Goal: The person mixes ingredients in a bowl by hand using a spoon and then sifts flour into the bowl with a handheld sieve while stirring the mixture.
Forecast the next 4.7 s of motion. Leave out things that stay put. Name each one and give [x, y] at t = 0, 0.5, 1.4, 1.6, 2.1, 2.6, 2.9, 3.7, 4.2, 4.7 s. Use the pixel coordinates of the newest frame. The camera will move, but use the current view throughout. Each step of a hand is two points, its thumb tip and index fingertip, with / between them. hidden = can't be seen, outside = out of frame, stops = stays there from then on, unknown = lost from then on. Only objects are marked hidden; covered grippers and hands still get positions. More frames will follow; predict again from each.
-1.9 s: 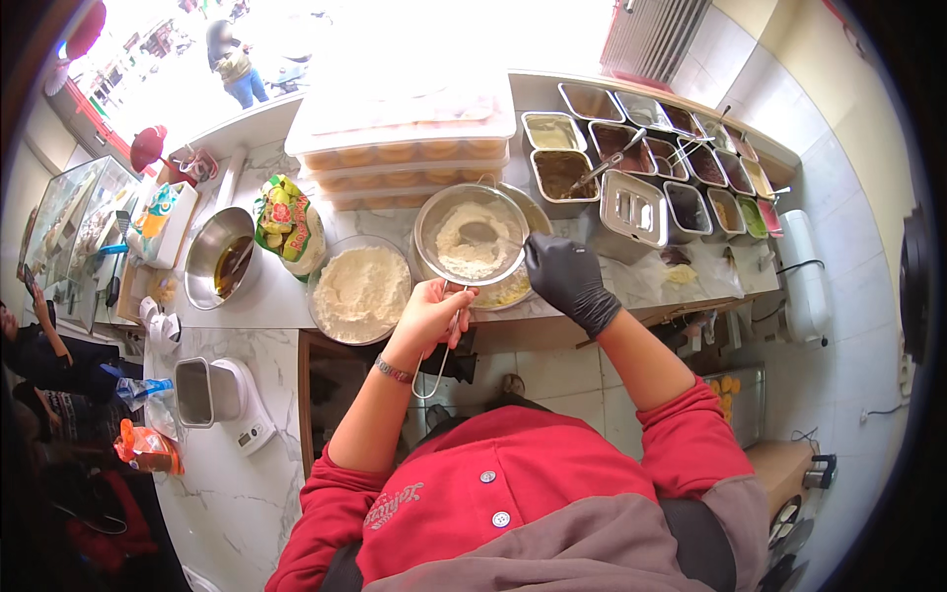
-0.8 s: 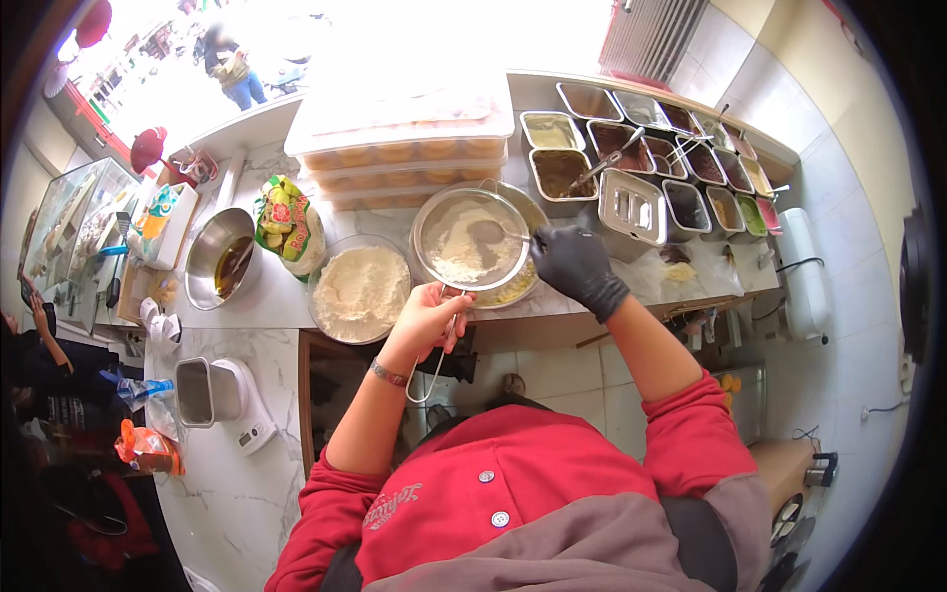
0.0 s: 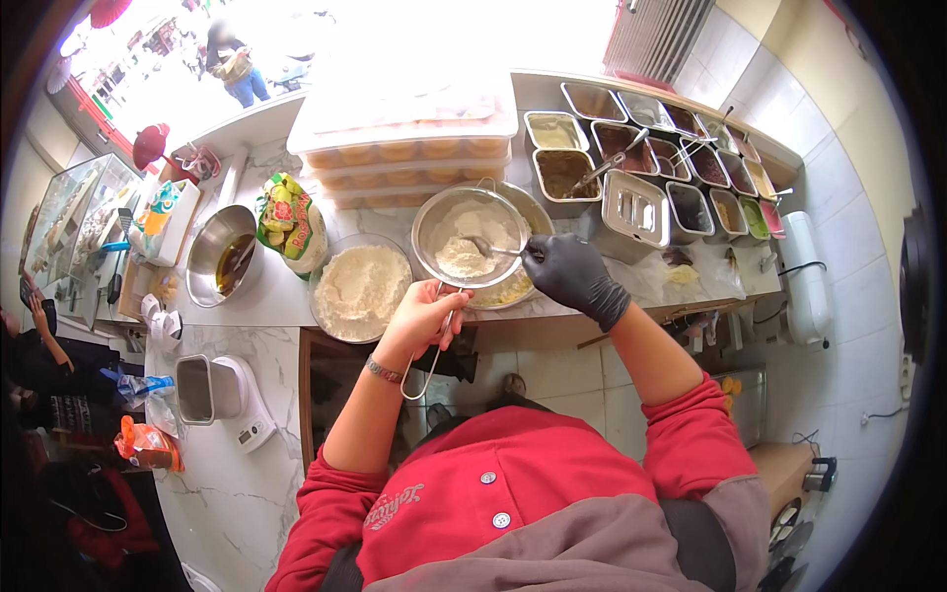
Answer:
metal spoon: [494, 249] [499, 248] [503, 215] [493, 257] [510, 215] [503, 236] [519, 197] [494, 249] [526, 206] [517, 220]
right hand: [527, 254]/[534, 260] [529, 253]/[539, 258] [550, 231]/[559, 236] [537, 263]/[548, 267] [544, 237]/[554, 239] [534, 249]/[543, 251] [544, 217]/[553, 216] [535, 255]/[545, 259] [555, 229]/[563, 233] [546, 240]/[554, 247]

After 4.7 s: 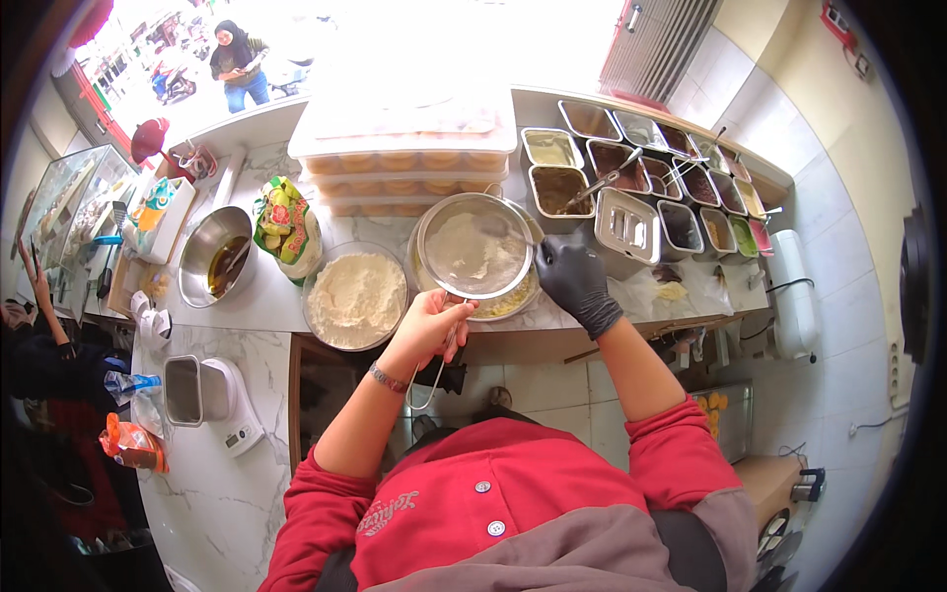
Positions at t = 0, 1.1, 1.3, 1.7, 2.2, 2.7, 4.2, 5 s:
metal mesh sieve with wire handle: [475, 246] [469, 244] [461, 243] [458, 228] [463, 246] [325, 286] [333, 289] [333, 289]
metal spoon: [509, 234] [503, 244] [476, 265] [498, 242] [516, 253] [421, 293] [400, 323] [400, 323]
metal stirring spoon coated in batter: hidden hidden hidden hidden hidden [536, 265] [517, 237] [499, 242]
left hand: [472, 307]/[475, 308] [468, 306]/[470, 306] [461, 303]/[463, 303] [455, 288]/[457, 291] [460, 313]/[459, 314] [342, 339]/[345, 343] [480, 313]/[465, 293] [471, 331]/[440, 317]
right hand: [537, 254]/[544, 261] [538, 256]/[546, 260] [520, 279]/[525, 281] [538, 264]/[547, 269] [556, 268]/[557, 269] [428, 307]/[437, 300] [542, 234]/[542, 233] [533, 237]/[532, 239]

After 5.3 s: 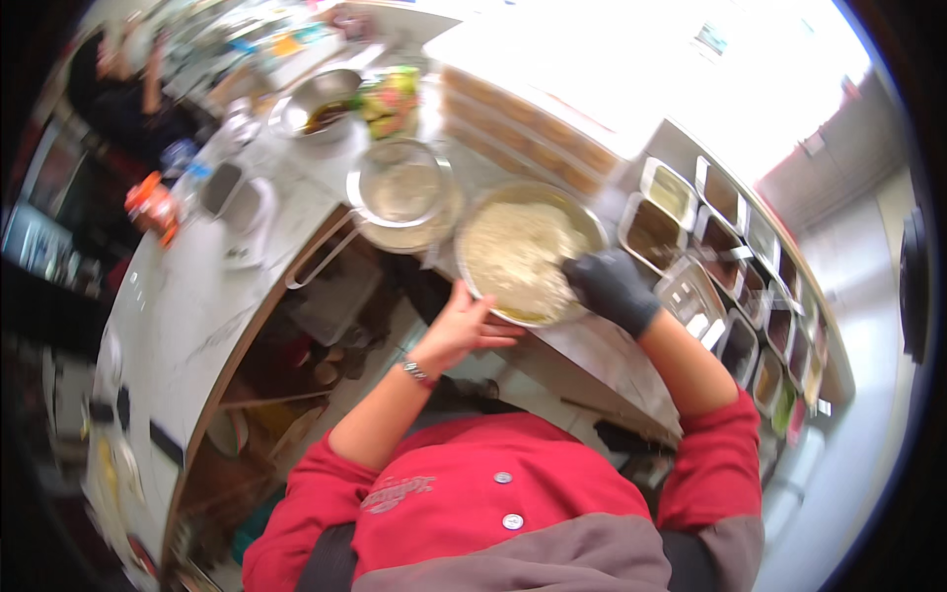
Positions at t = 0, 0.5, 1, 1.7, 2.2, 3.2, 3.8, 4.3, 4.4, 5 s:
steel mixing bowl of batter and flour: [530, 253] [542, 249] [507, 253] [186, 360] [190, 355] [187, 356] stops
metal stirring spoon coated in batter: [549, 262] [571, 261] [557, 248] [182, 353] [154, 331] [195, 364] [175, 341] [165, 333] [167, 317] [213, 347]
left hand: [496, 297]/[487, 274] [510, 281]/[490, 247] [431, 309]/[424, 257] [192, 410]/[185, 389] [165, 382]/[170, 371] [163, 375]/[162, 365] stops
right hand: [577, 277]/[577, 280] [581, 257]/[589, 259] [618, 256]/[620, 250] [202, 350]/[197, 342] [167, 311]/[161, 316] [204, 356]/[206, 352] [184, 329]/[184, 327] [173, 315]/[171, 315] [180, 301]/[179, 301] [214, 335]/[222, 338]

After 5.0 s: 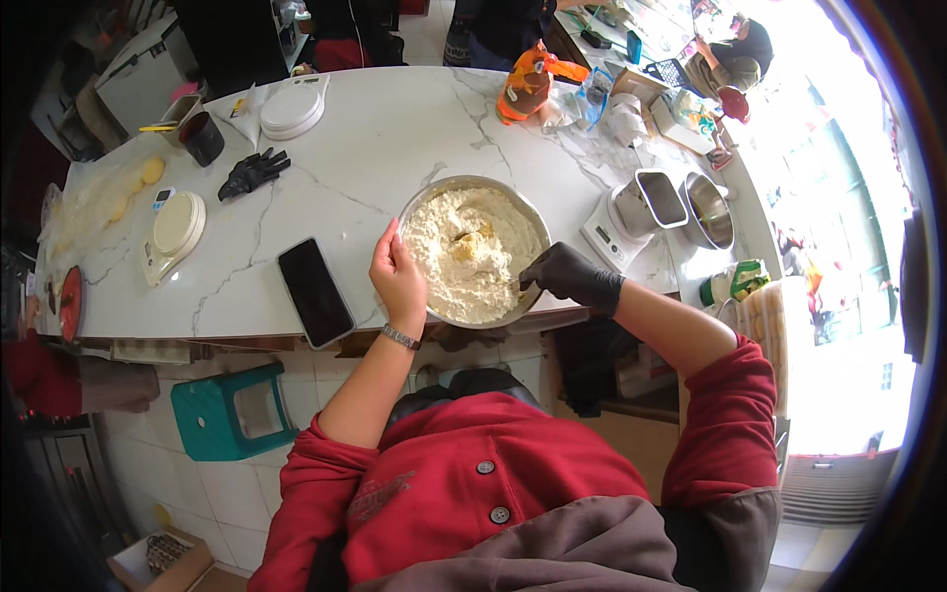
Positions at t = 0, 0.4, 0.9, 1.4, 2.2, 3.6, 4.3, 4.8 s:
metal stirring spoon coated in batter: [512, 283] [497, 236] [466, 231] [490, 215] [495, 241] [482, 245] [481, 242] [482, 238]
left hand: [397, 237]/[398, 221] [395, 237]/[395, 221] [394, 236]/[395, 221] [397, 238]/[398, 221] [412, 232]/[410, 219] [394, 238]/[394, 224] [446, 216]/[423, 204] [383, 210]/[390, 165]
right hand: [526, 275]/[531, 287] [511, 241]/[520, 249] [476, 222]/[476, 213] [510, 167]/[513, 211] [515, 176]/[522, 212] [496, 193]/[509, 240] [479, 181]/[485, 216] [490, 179]/[502, 214]

